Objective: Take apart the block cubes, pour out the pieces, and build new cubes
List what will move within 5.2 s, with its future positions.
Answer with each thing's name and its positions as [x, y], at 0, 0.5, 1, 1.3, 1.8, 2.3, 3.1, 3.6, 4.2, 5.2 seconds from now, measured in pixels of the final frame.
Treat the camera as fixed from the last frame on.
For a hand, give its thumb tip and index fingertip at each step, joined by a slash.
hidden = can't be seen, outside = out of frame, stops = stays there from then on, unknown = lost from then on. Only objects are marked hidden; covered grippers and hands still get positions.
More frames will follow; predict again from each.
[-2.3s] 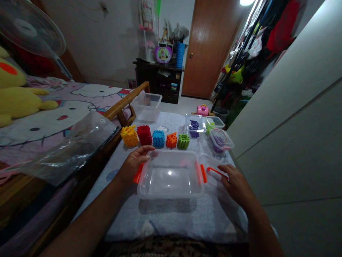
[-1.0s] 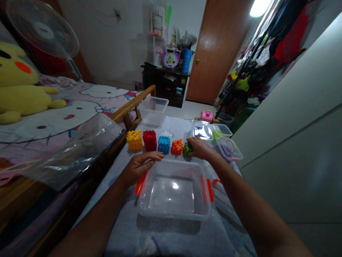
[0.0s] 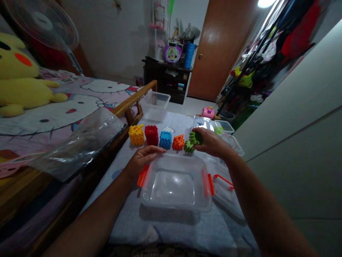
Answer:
stack of green block pieces: [194, 138] [178, 183] [176, 190] [180, 192] [187, 199] stops
stack of green block pieces: [189, 148] [189, 148] [189, 148] [189, 148] [189, 148] [189, 148] [187, 145] [195, 143] [171, 184] hidden
right hand: [195, 146]/[191, 133] [182, 191]/[176, 179] [182, 189]/[176, 183] [183, 201]/[173, 187] [186, 197]/[183, 198] [191, 151]/[186, 154] [187, 151]/[184, 140] [196, 149]/[192, 138] [173, 193]/[166, 179] [166, 183]/[168, 181]

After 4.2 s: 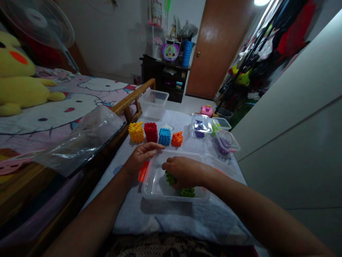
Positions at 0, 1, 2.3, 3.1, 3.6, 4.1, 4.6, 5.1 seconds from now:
stack of green block pieces: [171, 178] hidden hidden [180, 180] [180, 178] [180, 177] [180, 175] [179, 174]
right hand: [172, 186]/[166, 173] [165, 177]/[168, 176] [170, 181]/[173, 181] [180, 175]/[179, 177] [180, 173]/[180, 173] [181, 175]/[181, 174] [183, 188]/[180, 182] [186, 179]/[184, 182]

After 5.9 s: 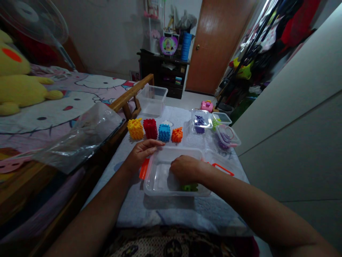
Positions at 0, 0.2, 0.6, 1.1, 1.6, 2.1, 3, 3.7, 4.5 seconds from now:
stack of orange block pieces: [177, 132] [177, 132] [176, 134] [175, 133] [176, 133] [176, 134] [171, 168] [167, 181] [172, 184]
right hand: [177, 177]/[177, 177] [173, 158]/[171, 160] [178, 145]/[172, 126] [177, 142]/[173, 126] [179, 138]/[176, 130] [178, 140]/[175, 132] [178, 177]/[168, 167] [170, 185]/[161, 175] [169, 186]/[161, 184]

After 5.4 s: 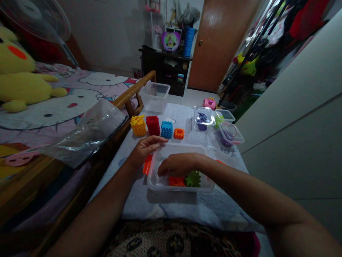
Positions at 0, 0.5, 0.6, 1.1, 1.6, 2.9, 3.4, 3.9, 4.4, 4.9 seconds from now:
stack of orange block pieces: [179, 133] [179, 133] [179, 133] [178, 133] [182, 126] [168, 167] [167, 164] [167, 165] [168, 170] [172, 161]
right hand: [167, 174]/[162, 182] [173, 174]/[171, 176] [174, 167]/[171, 169] [180, 139]/[177, 128] [182, 133]/[182, 125] [168, 164]/[168, 161] [171, 165]/[171, 163] [168, 168]/[164, 169] [170, 170]/[166, 170] [171, 181]/[160, 178]

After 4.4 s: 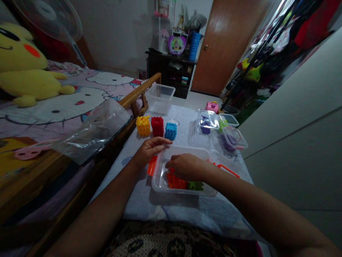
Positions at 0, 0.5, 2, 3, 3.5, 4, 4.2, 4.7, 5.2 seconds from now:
clear lid with orange handle: [227, 170] [227, 170] [227, 170] [227, 170] [227, 170] [227, 170] [227, 170] [231, 179] [231, 179]
stack of orange block pieces: [172, 171] [175, 162] [173, 166] stops
right hand: [173, 171]/[169, 172] [174, 183]/[163, 179] [181, 166]/[178, 167] [183, 178]/[177, 184] [188, 173]/[183, 178] [191, 171]/[181, 174] [217, 161]/[208, 158] [224, 192]/[226, 169] [233, 173]/[228, 174]

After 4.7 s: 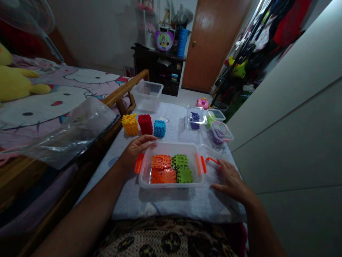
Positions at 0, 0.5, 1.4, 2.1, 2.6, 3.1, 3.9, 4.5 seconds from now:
clear lid with orange handle: [218, 170] [218, 170] [182, 154] [171, 162] [173, 162] [172, 162] [172, 162] [174, 161]
left hand: [152, 143]/[155, 140] [149, 142]/[153, 140] [148, 138]/[153, 139] [153, 143]/[154, 139] [144, 152]/[144, 146] [151, 156]/[145, 141] [152, 158]/[149, 141] [148, 158]/[149, 149]
right hand: [213, 183]/[214, 161] [220, 165]/[216, 166] [193, 151]/[188, 150] [176, 162]/[172, 166] [202, 159]/[209, 147] [195, 165]/[199, 146] [192, 162]/[198, 145] [202, 163]/[197, 156]

